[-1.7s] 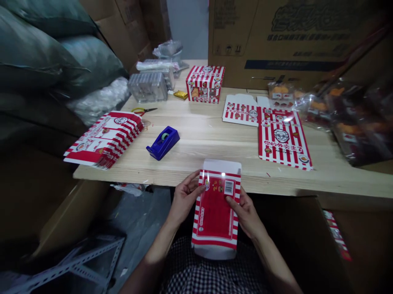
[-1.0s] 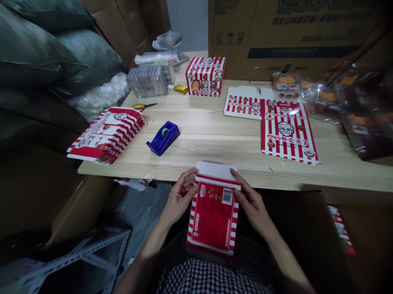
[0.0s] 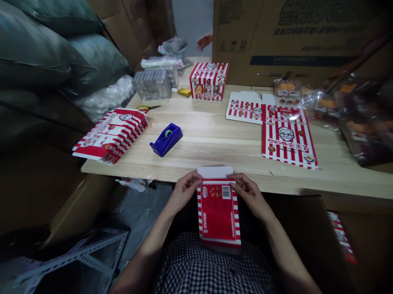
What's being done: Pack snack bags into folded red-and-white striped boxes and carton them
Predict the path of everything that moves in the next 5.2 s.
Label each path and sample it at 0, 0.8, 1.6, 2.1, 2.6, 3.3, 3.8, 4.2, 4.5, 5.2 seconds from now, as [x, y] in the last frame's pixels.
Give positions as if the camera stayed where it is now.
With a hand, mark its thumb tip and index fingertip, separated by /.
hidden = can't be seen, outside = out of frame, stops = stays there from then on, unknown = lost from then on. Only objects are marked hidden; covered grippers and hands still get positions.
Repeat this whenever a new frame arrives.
red-and-white striped flat box with barcode: [218, 210] [217, 215] [218, 223] [219, 221] [220, 218] [222, 223] [221, 223] [220, 218] stops
left hand: [203, 180]/[203, 180] [204, 177]/[198, 163] [209, 188]/[212, 181] [209, 187]/[215, 184] [215, 182]/[218, 178] [213, 203]/[223, 186] [212, 195]/[222, 190] [213, 203]/[219, 195] [214, 205]/[218, 198] [216, 206]/[219, 202]
right hand: [233, 182]/[228, 176] [230, 181]/[232, 181] [232, 187]/[232, 187] [229, 189]/[221, 184] [229, 181]/[223, 176] [238, 193]/[226, 189] [237, 199]/[227, 192] [232, 202]/[226, 194] [229, 205]/[225, 199] [230, 204]/[233, 197]

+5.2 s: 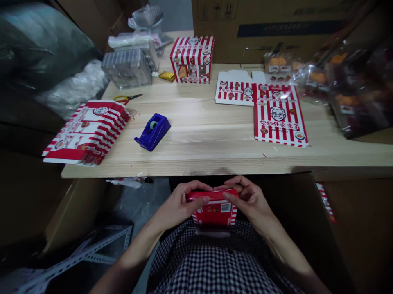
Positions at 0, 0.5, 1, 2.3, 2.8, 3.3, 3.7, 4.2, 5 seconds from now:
red-and-white striped flat box with barcode: [214, 209] [215, 209] [215, 213] [215, 208] [234, 189] [220, 211] [207, 231] [210, 208] [205, 200]
left hand: [212, 198]/[214, 193] [213, 194]/[217, 186] [219, 204]/[218, 197] [212, 199]/[213, 192] [231, 196]/[234, 180] [222, 223]/[217, 209] [218, 220]/[212, 231] [208, 225]/[209, 191] [186, 168]/[191, 153]
right hand: [226, 194]/[228, 186] [223, 190]/[224, 182] [224, 200]/[226, 189] [222, 195]/[221, 187] [242, 198]/[252, 164] [230, 208]/[223, 193] [225, 228]/[217, 212] [225, 208]/[222, 202] [221, 160]/[215, 153]

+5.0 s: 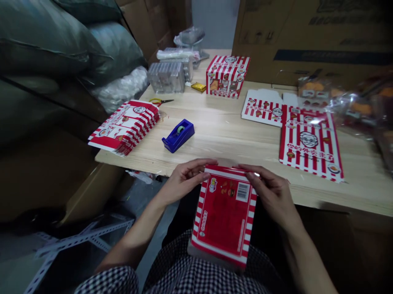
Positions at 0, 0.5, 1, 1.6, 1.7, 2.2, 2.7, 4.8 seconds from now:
red-and-white striped flat box with barcode: [224, 215] [218, 237] [226, 217] [231, 209] [233, 204] [223, 196] [218, 195] [218, 154]
left hand: [210, 177]/[216, 163] [210, 199]/[217, 197] [174, 136]/[170, 142] [165, 145]/[165, 148] [165, 147]/[163, 149] [215, 209]/[218, 198] [218, 199]/[206, 180] unknown
right hand: [246, 177]/[240, 169] [239, 207]/[231, 199] [248, 201]/[244, 194] [263, 201]/[260, 188] [271, 200]/[268, 186] [236, 223]/[230, 213] [233, 221]/[226, 211] unknown

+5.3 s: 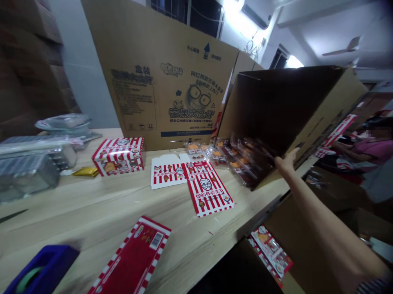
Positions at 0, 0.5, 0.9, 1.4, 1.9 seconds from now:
right hand: [272, 156]/[293, 148] [237, 239]/[228, 225] outside/[198, 268] [213, 282]/[191, 265] outside/[211, 257]

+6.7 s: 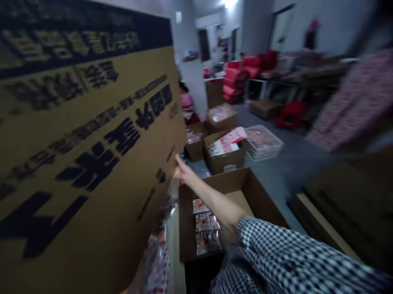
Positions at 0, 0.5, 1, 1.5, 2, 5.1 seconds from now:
large open brown carton: [86, 147] [153, 120] [278, 45] hidden hidden hidden
right hand: [171, 154]/[164, 157] [207, 161]/[193, 161] outside/[348, 176] outside outside outside

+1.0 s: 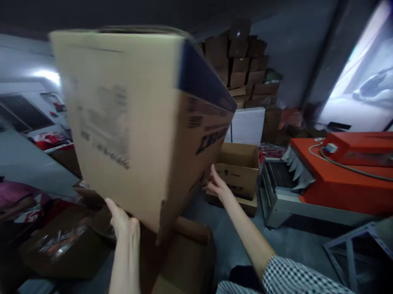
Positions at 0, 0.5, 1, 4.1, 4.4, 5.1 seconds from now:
large open brown carton: [144, 131] [222, 117] [226, 115] hidden hidden hidden
left hand: [112, 193]/[123, 191] [196, 140]/[189, 142] [215, 140]/[202, 141] unknown
right hand: [213, 163]/[204, 166] [245, 169]/[233, 166] [225, 159]/[222, 157] unknown

